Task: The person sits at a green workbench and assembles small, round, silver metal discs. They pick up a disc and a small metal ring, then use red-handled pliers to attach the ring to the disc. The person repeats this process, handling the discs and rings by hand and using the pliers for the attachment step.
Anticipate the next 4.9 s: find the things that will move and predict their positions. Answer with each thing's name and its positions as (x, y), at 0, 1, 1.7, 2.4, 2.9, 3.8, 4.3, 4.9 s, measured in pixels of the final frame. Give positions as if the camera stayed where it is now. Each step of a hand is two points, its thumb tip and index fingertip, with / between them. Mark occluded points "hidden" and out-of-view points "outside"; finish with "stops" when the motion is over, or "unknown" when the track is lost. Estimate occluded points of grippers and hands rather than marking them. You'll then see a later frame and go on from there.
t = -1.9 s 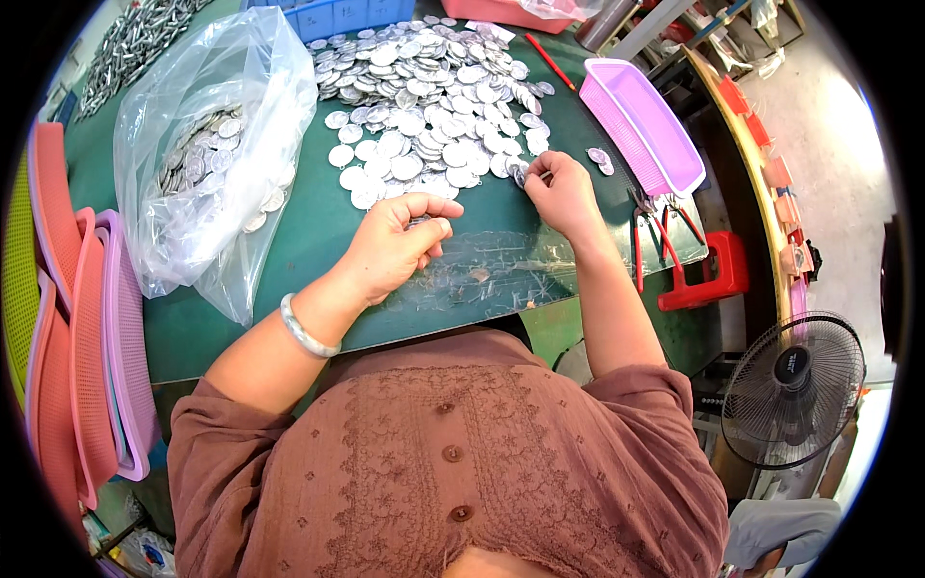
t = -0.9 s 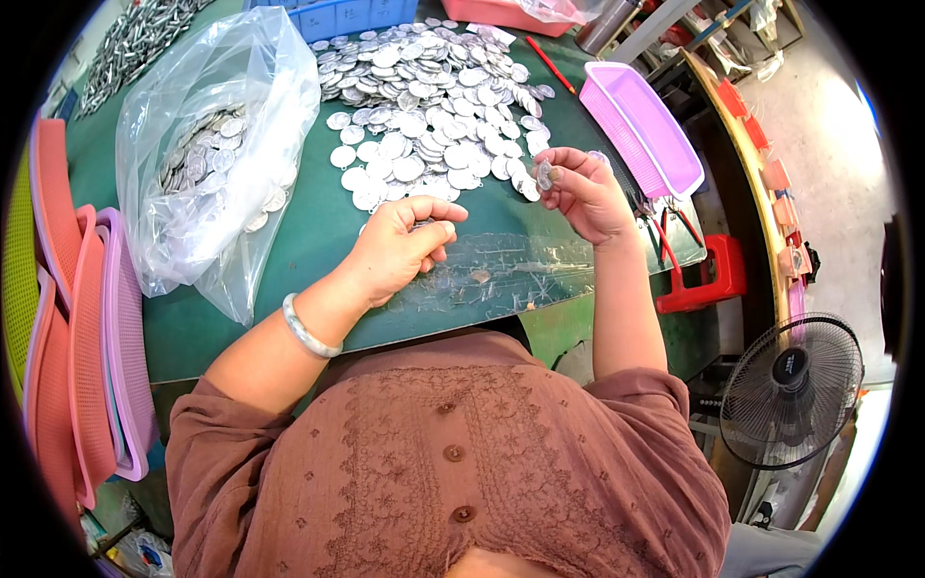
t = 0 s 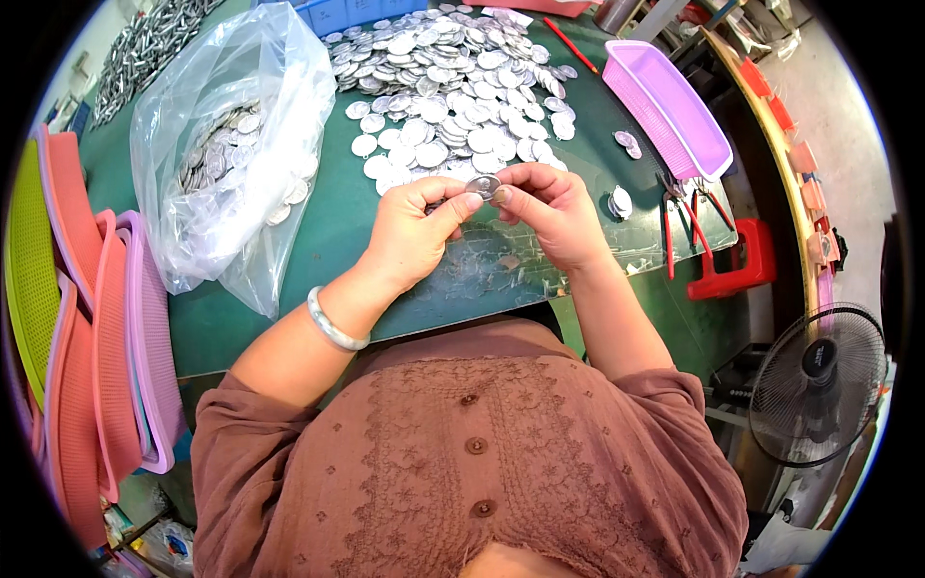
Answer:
handful of silver discs: hidden hidden (445, 230) hidden hidden hidden hidden (401, 187)
silver metal disc: (483, 186) (483, 192) (483, 192) (539, 155) (402, 16) hidden hidden hidden
left hand: (479, 201)/(478, 200) (467, 192)/(473, 206) (463, 198)/(472, 205) (465, 204)/(476, 210) (474, 209)/(486, 210) (439, 172)/(457, 176) (413, 152)/(419, 151) (410, 151)/(416, 150)
right hand: (503, 195)/(493, 182) (505, 188)/(498, 191) (510, 187)/(506, 198) (560, 157)/(556, 160) (416, 25)/(419, 33) (447, 78)/(449, 72) (452, 130)/(435, 114) (453, 142)/(441, 142)

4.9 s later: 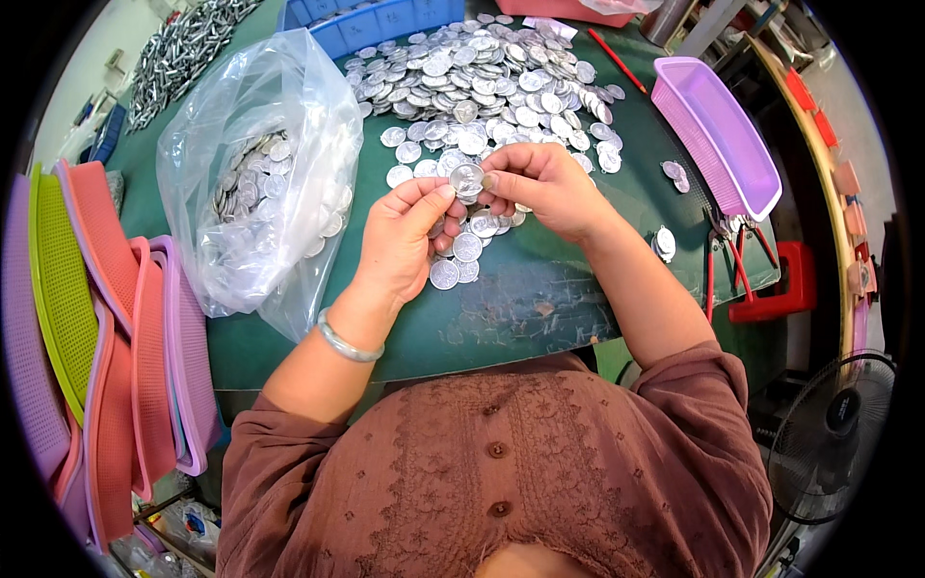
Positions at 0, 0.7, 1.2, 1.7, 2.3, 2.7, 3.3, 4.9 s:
handful of silver discs: (437, 227) (438, 226) (434, 219) (430, 211) (428, 206) (427, 221) (418, 223) (434, 228)
silver metal disc: (467, 181) (467, 186) (460, 182) (462, 186) (460, 190) (448, 192) (421, 202) hidden
left hand: (446, 190)/(453, 188) (445, 187)/(452, 193) (437, 182)/(453, 171) (446, 191)/(450, 165) (448, 195)/(451, 167) (428, 186)/(446, 172) (423, 185)/(432, 170) (451, 189)/(456, 174)
right hand: (491, 181)/(479, 179) (486, 184)/(479, 184) (486, 191)/(477, 183) (487, 191)/(476, 174) (485, 194)/(475, 167) (487, 185)/(481, 165) (480, 206)/(476, 170) (485, 197)/(485, 183)

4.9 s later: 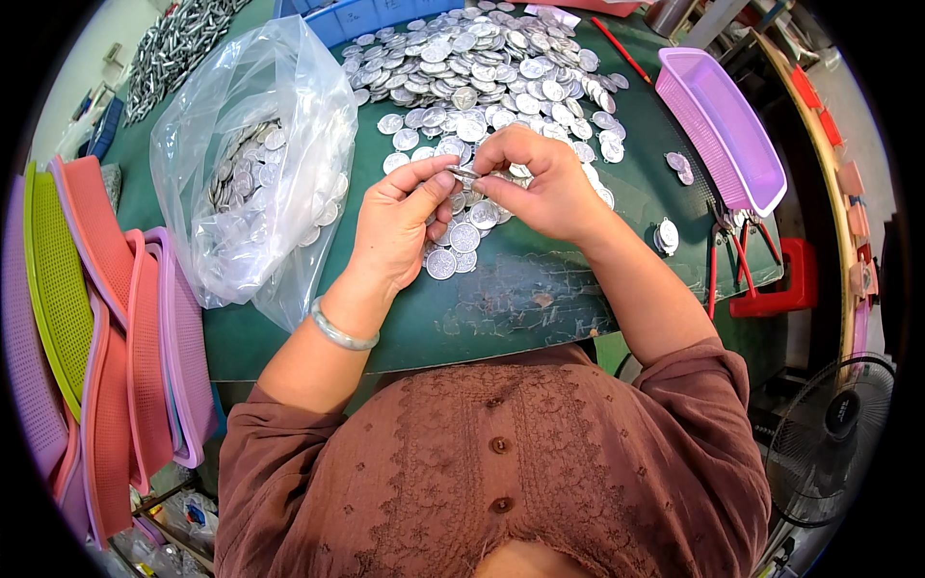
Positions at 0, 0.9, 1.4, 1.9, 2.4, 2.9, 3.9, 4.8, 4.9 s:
handful of silver discs: (431, 217) (448, 234) (459, 245) (465, 252) (475, 262) (470, 272) hidden (466, 256) (466, 256)
silver metal disc: (464, 173) (475, 185) (488, 198) (492, 208) (502, 238) (490, 261) hidden hidden hidden
silver metal disc: hidden hidden hidden (612, 211) (604, 201) (553, 220) (517, 227) (503, 230) (487, 236)
left hand: (448, 177)/(454, 162) (467, 194)/(480, 166) (480, 212)/(502, 182) (484, 218)/(506, 199) (487, 222)/(504, 233) (496, 236)/(510, 229) (498, 229)/(513, 224) (481, 212)/(494, 227) (474, 210)/(490, 226)
right hand: (484, 185)/(484, 171) (491, 208)/(498, 196) (499, 230)/(505, 222) (501, 246)/(509, 234) (612, 204)/(608, 184) (556, 224)/(559, 216) (535, 235)/(535, 224) (587, 210)/(594, 192) (598, 207)/(610, 185)

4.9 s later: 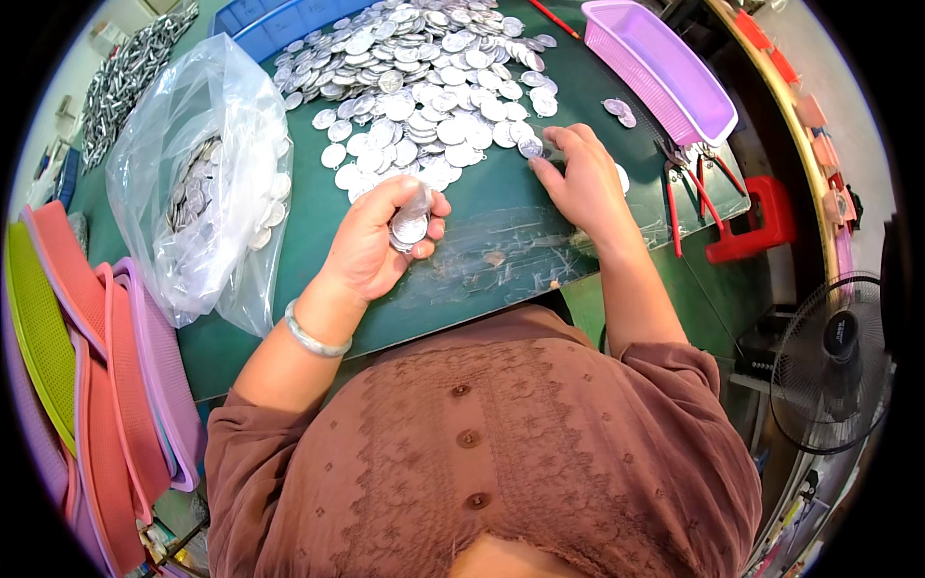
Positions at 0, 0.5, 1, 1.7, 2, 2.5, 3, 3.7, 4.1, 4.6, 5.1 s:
handful of silver discs: (408, 228) (413, 240) (416, 217) (406, 208) (417, 237) (416, 233) (411, 229) (404, 236) (417, 237) (411, 212) (420, 236)
silver metal disc: (530, 146) (506, 159) (463, 205) (453, 191) (453, 194) (446, 193) (441, 201) (421, 214) hidden hidden hidden
silver metal disc: hidden hidden (522, 134) (522, 134) (522, 134) (522, 134) (522, 134) (524, 137) (462, 203) (451, 197) (447, 193)
left hand: (409, 181)/(427, 195) (435, 202)/(449, 188) (446, 206)/(452, 203) (437, 198)/(442, 195) (429, 193)/(441, 203) (424, 182)/(447, 185) (417, 178)/(443, 176) (416, 189)/(432, 181) (430, 192)/(446, 194) (445, 204)/(449, 202) (443, 201)/(449, 197)
right hand: (539, 161)/(548, 139) (520, 167)/(520, 158) (478, 186)/(466, 173) (478, 198)/(471, 190) (480, 186)/(468, 188) (472, 201)/(465, 194) (532, 151)/(533, 131) (522, 150)/(533, 128) (483, 213)/(459, 177) (475, 204)/(466, 186) (471, 202)/(462, 188)

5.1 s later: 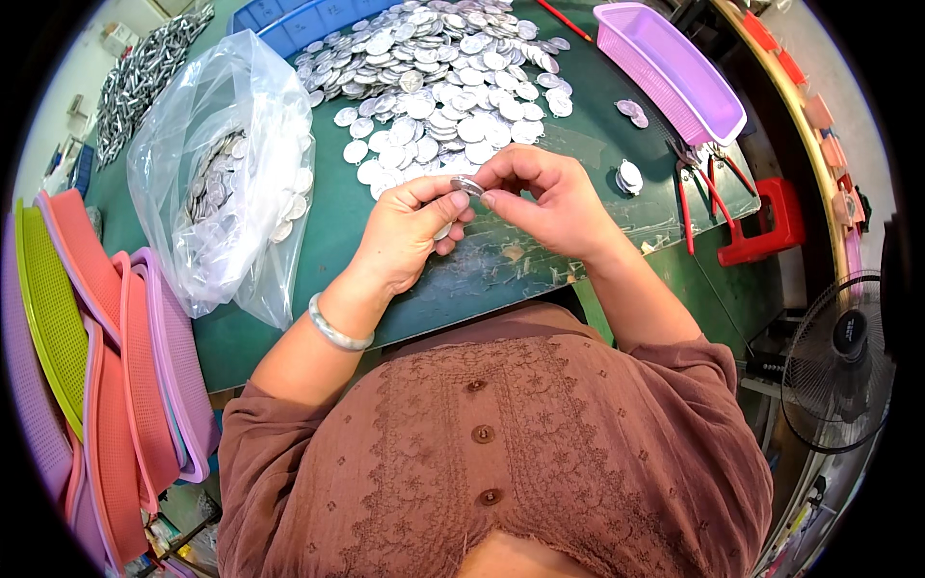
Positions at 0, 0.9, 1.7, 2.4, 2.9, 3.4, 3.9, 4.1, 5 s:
silver metal disc: hidden (507, 132) (474, 158) (463, 166) hidden hidden hidden hidden hidden
silver metal disc: hidden hidden hidden hidden hidden (473, 106) (430, 144) (436, 156) (442, 181)
left hand: (464, 196)/(469, 193) (202, 116)/(202, 102) (458, 164)/(465, 160) (442, 167)/(449, 180) (404, 156)/(413, 172) (416, 160)/(423, 168) (419, 157)/(425, 156) (424, 161)/(431, 158) (445, 181)/(450, 185)
right hand: (491, 197)/(483, 183) (517, 145)/(507, 125) (498, 163)/(495, 160) (481, 166)/(479, 165) outside/(377, 2) (485, 103)/(471, 92) (450, 139)/(448, 138) (451, 158)/(447, 156) (692, 198)/(706, 165)

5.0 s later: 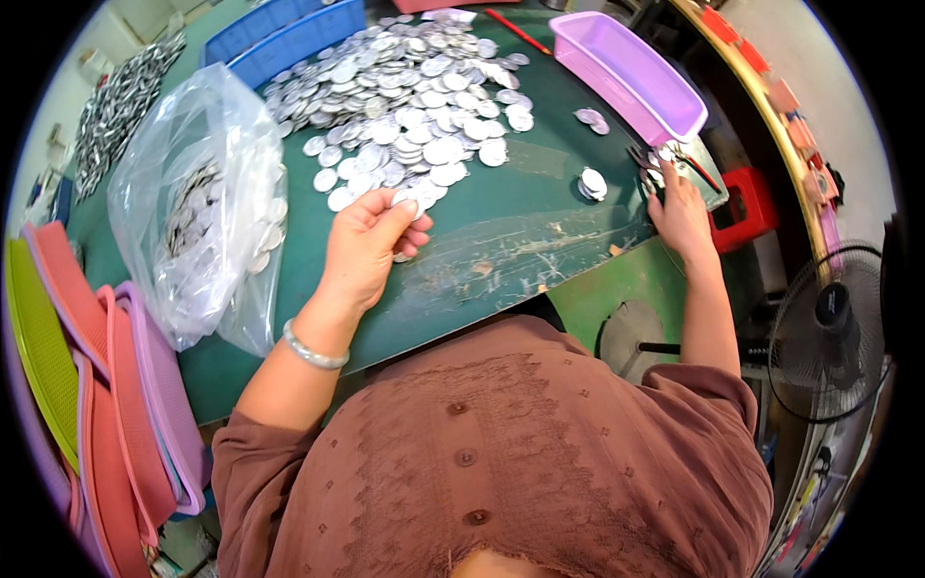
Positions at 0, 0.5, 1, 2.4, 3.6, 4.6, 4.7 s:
red-handled pliers: (655, 176) (535, 235) (476, 233) (541, 196) (484, 237) (641, 174) (631, 172)
silver metal disc: (409, 204) (410, 205) (408, 206) (400, 201) (416, 222) (403, 186) (402, 184)
left hand: (412, 203)/(417, 207) (413, 205)/(417, 211) (412, 205)/(420, 208) (402, 198)/(411, 201) (422, 218)/(434, 225) (392, 191)/(416, 175) (385, 189)/(415, 173)
right hand: (658, 197)/(669, 163) (529, 256)/(531, 204) (476, 254)/(476, 227) (533, 229)/(533, 197) (487, 254)/(473, 233) (630, 190)/(648, 157) (628, 190)/(647, 156)

